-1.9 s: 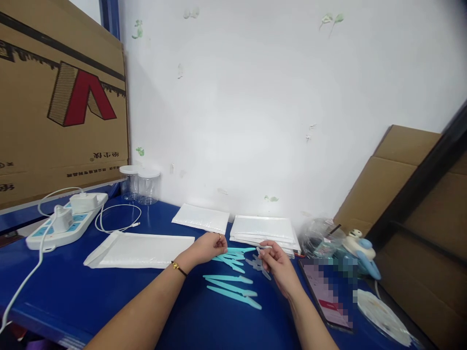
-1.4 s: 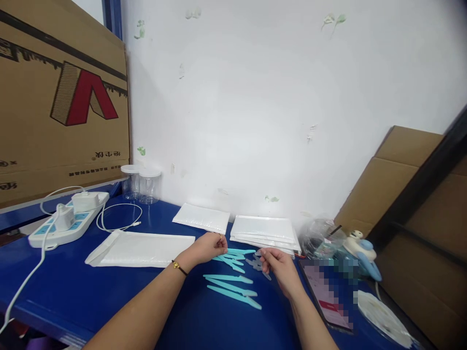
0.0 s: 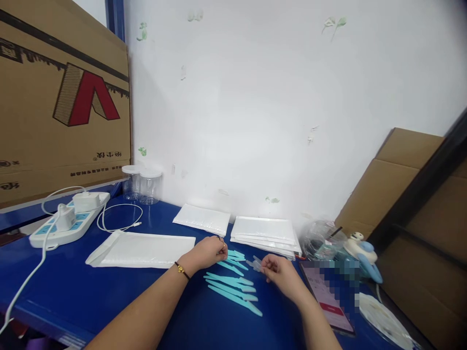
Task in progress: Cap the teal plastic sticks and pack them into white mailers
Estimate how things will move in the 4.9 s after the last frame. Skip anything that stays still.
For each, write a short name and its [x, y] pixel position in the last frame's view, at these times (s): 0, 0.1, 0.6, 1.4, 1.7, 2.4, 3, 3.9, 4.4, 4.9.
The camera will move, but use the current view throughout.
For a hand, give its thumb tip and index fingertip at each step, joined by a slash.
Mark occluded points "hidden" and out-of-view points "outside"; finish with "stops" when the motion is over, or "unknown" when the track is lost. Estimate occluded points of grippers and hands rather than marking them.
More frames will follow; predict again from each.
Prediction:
teal plastic stick: hidden hidden hidden hidden hidden [234, 263] [237, 273] hidden hidden hidden
left hand: [224, 257]/[225, 261] [226, 256]/[226, 260] [230, 258]/[229, 260] [220, 264]/[222, 263] [223, 260]/[224, 261] [225, 260]/[226, 260] [229, 270]/[229, 270] [220, 255]/[221, 260] stops
right hand: [262, 269]/[263, 271] [260, 269]/[261, 272] [254, 271]/[256, 274] [265, 272]/[261, 269] [263, 275]/[260, 275] [255, 272]/[256, 274] [253, 281]/[252, 281] [257, 272]/[255, 273] stops

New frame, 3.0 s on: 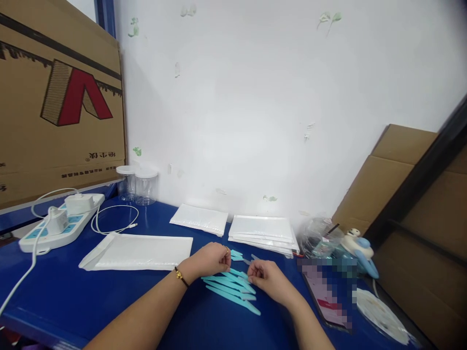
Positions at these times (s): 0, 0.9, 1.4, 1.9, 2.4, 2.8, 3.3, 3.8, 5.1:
teal plastic stick: hidden [229, 260] [231, 262] [230, 264] [234, 269] [230, 269] [230, 269] [230, 269] hidden
left hand: [227, 270]/[228, 270] [218, 255]/[219, 260] [220, 257]/[220, 262] [219, 255]/[219, 262] [225, 263]/[226, 269] [219, 251]/[220, 248] [219, 251]/[219, 253] [220, 255]/[221, 258] [220, 255]/[220, 255]
right hand: [251, 280]/[250, 280] [255, 271]/[253, 272] [254, 272]/[250, 271] [256, 272]/[251, 273] [254, 276]/[249, 278] [267, 263]/[264, 263] [257, 264]/[256, 268] [254, 265]/[253, 269] [257, 268]/[254, 264]

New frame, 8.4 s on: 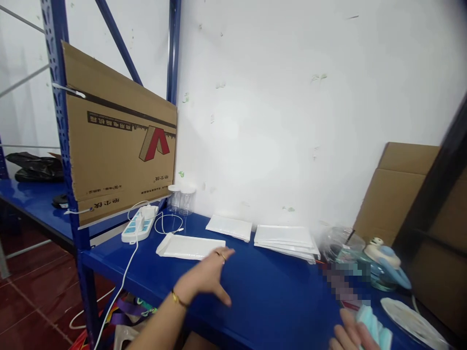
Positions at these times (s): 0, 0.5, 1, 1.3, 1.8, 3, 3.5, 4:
white bubble mailer: [190, 247] [201, 241] [257, 237] [265, 256] [268, 257] [273, 254] [271, 258] [272, 246]
bunch of teal plastic sticks: hidden hidden [353, 298] [336, 255] [296, 239] [292, 242] [273, 256] hidden
left hand: [228, 313]/[237, 258] [217, 249]/[220, 230] [242, 229]/[243, 228] [254, 241]/[259, 240] [262, 251]/[269, 252] [267, 257]/[276, 263] [266, 257]/[277, 268] [249, 259]/[269, 274]

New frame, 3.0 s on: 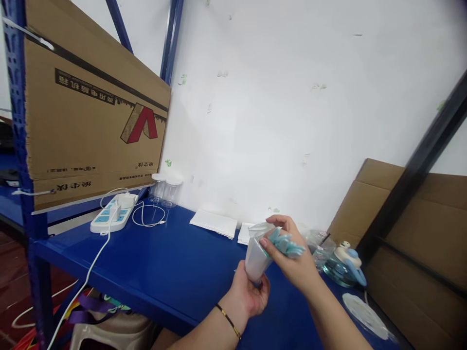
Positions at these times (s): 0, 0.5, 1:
bunch of teal plastic sticks: [281, 244] [261, 257] hidden
left hand: [251, 256]/[259, 262] [251, 256]/[260, 267] [233, 257]/[250, 272]
right hand: [264, 239]/[265, 239] [259, 244]/[261, 238] [287, 220]/[278, 216]

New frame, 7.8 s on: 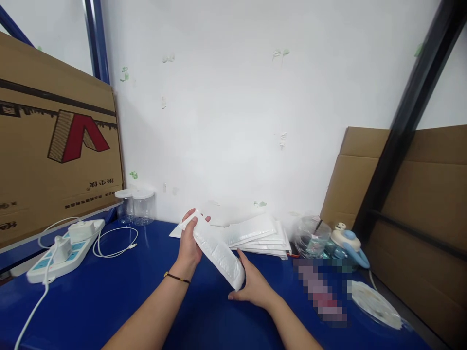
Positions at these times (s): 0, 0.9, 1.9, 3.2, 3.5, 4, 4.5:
white bubble mailer: [215, 248] [190, 232] [158, 267] stops
bunch of teal plastic sticks: hidden [232, 273] [232, 280] stops
teal plastic stick: hidden hidden hidden hidden [236, 275] [233, 260] hidden
left hand: [196, 217]/[193, 209] [174, 197]/[175, 191] [191, 301]/[202, 255] [227, 265]/[227, 258] [230, 274]/[228, 272] [226, 260]/[225, 261] [236, 279]/[232, 273]
right hand: [233, 300]/[240, 249] [238, 276]/[235, 275] [232, 296]/[232, 273] [261, 265]/[259, 265] [249, 273]/[250, 275] [258, 266]/[258, 270] [264, 281]/[262, 282]

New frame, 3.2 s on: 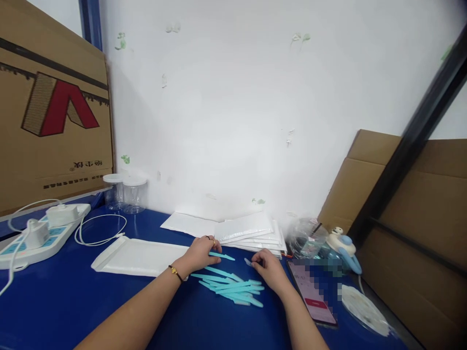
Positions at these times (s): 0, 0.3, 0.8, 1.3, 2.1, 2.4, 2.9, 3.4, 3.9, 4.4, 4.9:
teal plastic stick: hidden [228, 273] [226, 257] hidden hidden hidden hidden hidden hidden hidden hidden
teal plastic stick: hidden hidden hidden hidden [215, 269] [226, 271] [222, 255] hidden hidden hidden hidden
teal plastic stick: hidden hidden hidden hidden hidden hidden hidden [235, 272] [225, 260] hidden hidden
left hand: [219, 263]/[220, 255] [221, 272]/[220, 269] [219, 257]/[217, 257] [228, 278]/[225, 271] [217, 262]/[215, 254] [222, 269]/[220, 269] [220, 257]/[218, 252] [224, 272]/[223, 271] [221, 271]/[220, 263] [217, 261]/[216, 261] [225, 294]/[224, 286]
right hand: [254, 264]/[253, 264] [242, 272]/[242, 274] [252, 265]/[251, 269] [256, 281]/[254, 281] [256, 264]/[255, 263] [241, 270]/[240, 273] [256, 272]/[256, 272] [254, 279]/[253, 278] [253, 282]/[251, 279] [255, 273]/[253, 273] [250, 298]/[249, 290]

